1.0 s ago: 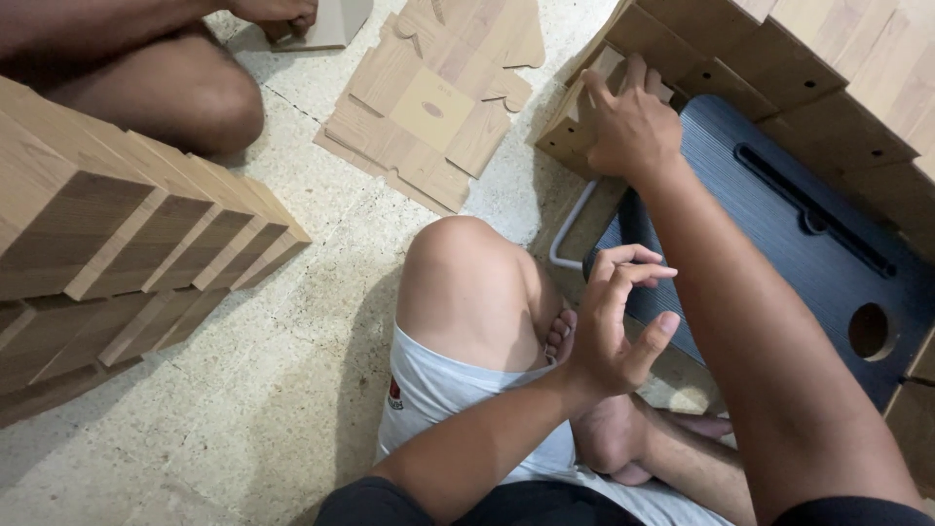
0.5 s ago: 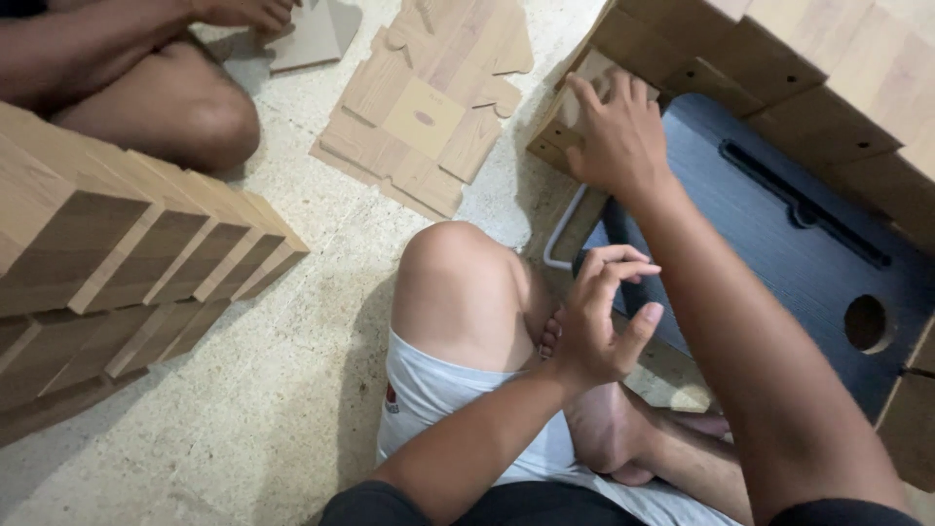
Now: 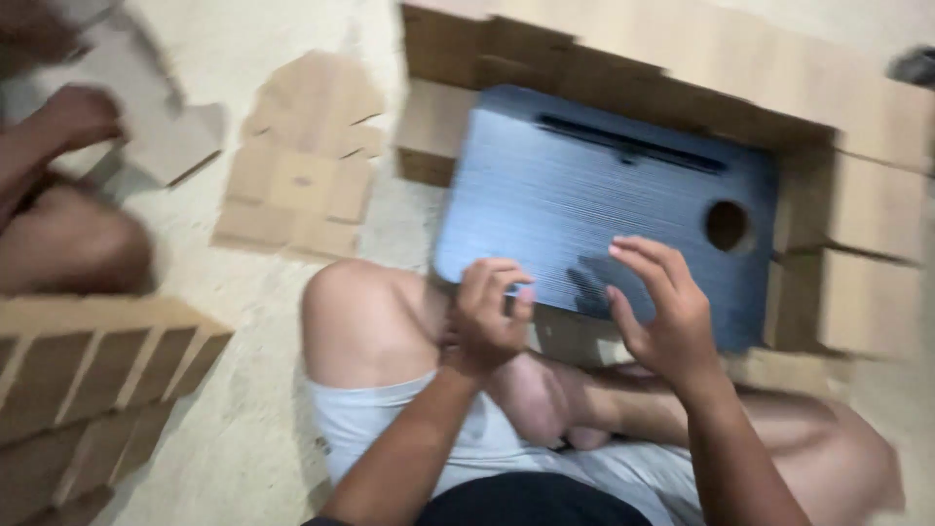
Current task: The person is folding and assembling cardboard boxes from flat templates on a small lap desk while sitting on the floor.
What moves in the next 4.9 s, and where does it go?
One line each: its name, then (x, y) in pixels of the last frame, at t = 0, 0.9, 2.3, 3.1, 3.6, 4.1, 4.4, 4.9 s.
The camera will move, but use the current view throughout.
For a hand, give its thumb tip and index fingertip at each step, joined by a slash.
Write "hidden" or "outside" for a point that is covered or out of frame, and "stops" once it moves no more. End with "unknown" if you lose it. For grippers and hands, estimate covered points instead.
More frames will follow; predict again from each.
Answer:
wood-patterned cardboard box: hidden (934, 444) (591, 262) (487, 180) (393, 88) (401, 94) stops
left hand: (528, 294)/(530, 285) (643, 246)/(645, 232) (540, 275)/(536, 213) (475, 227)/(535, 193) (561, 271)/(578, 245) (568, 274)/(573, 266) (567, 278)/(569, 272) (566, 291)/(559, 300)
right hand: (610, 285)/(609, 249) (863, 447)/(927, 427) (658, 320)/(641, 250) (532, 235)/(546, 167) (410, 124)/(418, 75) (414, 128)/(423, 80) (422, 123)/(424, 84) (432, 128)/(423, 95)

